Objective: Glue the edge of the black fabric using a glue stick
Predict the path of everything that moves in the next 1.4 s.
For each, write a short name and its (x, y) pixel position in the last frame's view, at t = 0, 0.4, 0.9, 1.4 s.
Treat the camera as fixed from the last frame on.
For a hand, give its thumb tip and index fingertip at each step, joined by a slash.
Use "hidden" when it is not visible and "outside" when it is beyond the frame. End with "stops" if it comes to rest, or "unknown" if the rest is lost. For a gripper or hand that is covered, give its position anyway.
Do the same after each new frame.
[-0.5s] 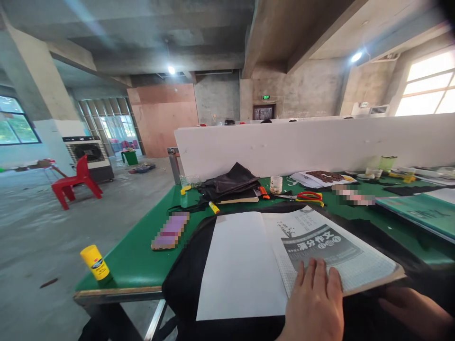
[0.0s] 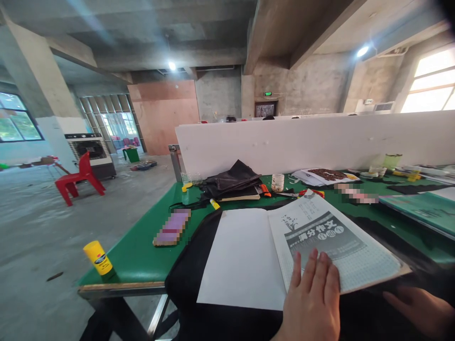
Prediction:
open book with white cover: (277, 258) (279, 264) (280, 265) (282, 269)
left hand: (336, 294)/(338, 271) (373, 338)/(364, 303) (237, 213)/(236, 209) (234, 217)/(233, 211)

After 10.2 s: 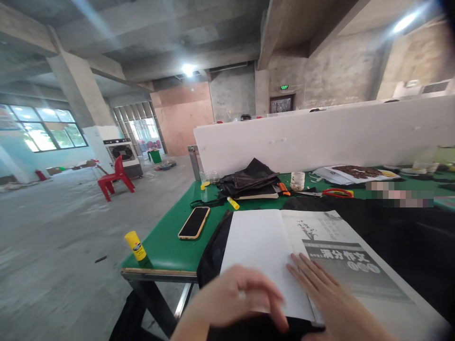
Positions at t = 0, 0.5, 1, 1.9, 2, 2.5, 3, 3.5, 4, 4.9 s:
open book with white cover: (297, 265) (298, 267) (297, 277) (298, 263) (296, 259) (287, 262) (285, 259) (283, 252) (286, 243) (288, 251)
left hand: (263, 262)/(275, 272) (244, 221)/(240, 213) (251, 218)/(247, 210) (291, 210)/(282, 208) (289, 208)/(280, 207) (284, 204)/(279, 203) (282, 203)/(278, 202) (281, 204)/(278, 201) (272, 207)/(272, 203) (200, 276)/(198, 277)
right hand: (306, 321)/(293, 269) (321, 306)/(294, 281) (304, 330)/(295, 304) (308, 304)/(292, 276) (309, 296)/(292, 269) (290, 291)/(282, 274) (293, 288)/(284, 271) (294, 282)/(280, 264) (303, 267)/(287, 249) (290, 282)/(279, 252)

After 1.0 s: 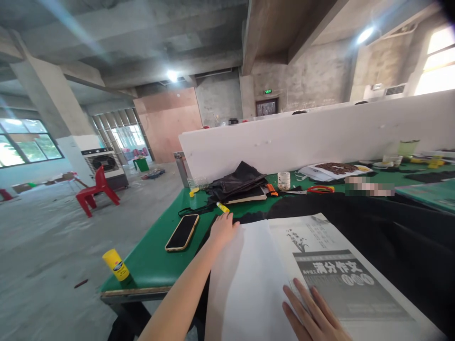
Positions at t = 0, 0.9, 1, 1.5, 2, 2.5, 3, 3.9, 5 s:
open book with white cover: (284, 277) (286, 262) (284, 258) (276, 262) (274, 260) (271, 253) (274, 244) (275, 252) (275, 255)
large black fabric sheet: (203, 296) (203, 296) (203, 296) (203, 296) (203, 296) (203, 296) (203, 296) (203, 296) (200, 266)
left hand: (240, 222)/(236, 213) (278, 210)/(270, 208) (276, 208)/(269, 207) (272, 205)/(268, 204) (270, 204)/(266, 203) (269, 205)/(266, 202) (261, 208)/(261, 205) (188, 288)/(187, 289) (201, 304)/(196, 310)
right hand: (292, 330)/(283, 305) (295, 302)/(280, 276) (296, 294)/(279, 269) (278, 292)/(271, 275) (282, 288)/(273, 272) (282, 282)/(268, 266) (289, 266)/(274, 250) (278, 282)/(267, 253) (299, 304)/(263, 270)

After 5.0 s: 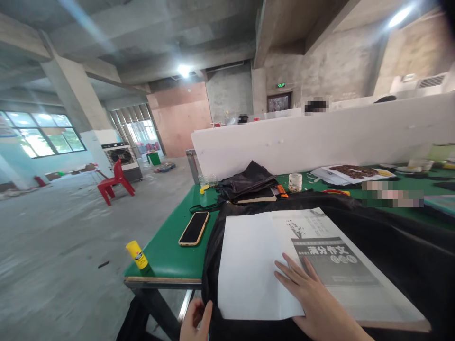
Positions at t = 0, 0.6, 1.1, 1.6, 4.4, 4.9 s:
large black fabric sheet: (212, 265) (216, 263) (219, 261) (228, 237) hidden hidden
right hand: (308, 311)/(273, 275) (306, 315)/(273, 272) (307, 319)/(272, 273) (315, 327)/(276, 279) (234, 241)/(232, 226) (233, 236)/(232, 222)

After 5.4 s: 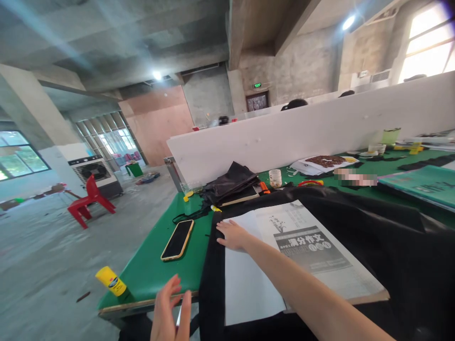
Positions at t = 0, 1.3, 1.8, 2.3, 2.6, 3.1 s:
small yellow glue stick: (215, 208) (214, 211) (209, 198) (223, 210) (219, 214) (218, 216)
right hand: (217, 241)/(216, 228) (216, 215)/(219, 213) (215, 196)/(216, 196) (232, 204)/(231, 207) (225, 208)/(226, 210) (223, 209)/(225, 211)

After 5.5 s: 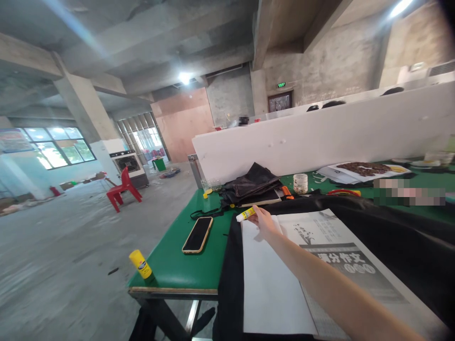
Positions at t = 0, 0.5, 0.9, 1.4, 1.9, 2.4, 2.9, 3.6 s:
small yellow glue stick: (246, 214) (247, 213) (257, 211) (253, 212) (250, 209) (242, 208) (239, 210) (239, 214)
right hand: (254, 205)/(252, 210) (255, 205)/(253, 209) (264, 204)/(261, 207) (260, 203)/(259, 208) (248, 208)/(252, 207) (243, 204)/(242, 205) (237, 207)/(238, 209) (236, 218)/(238, 216)

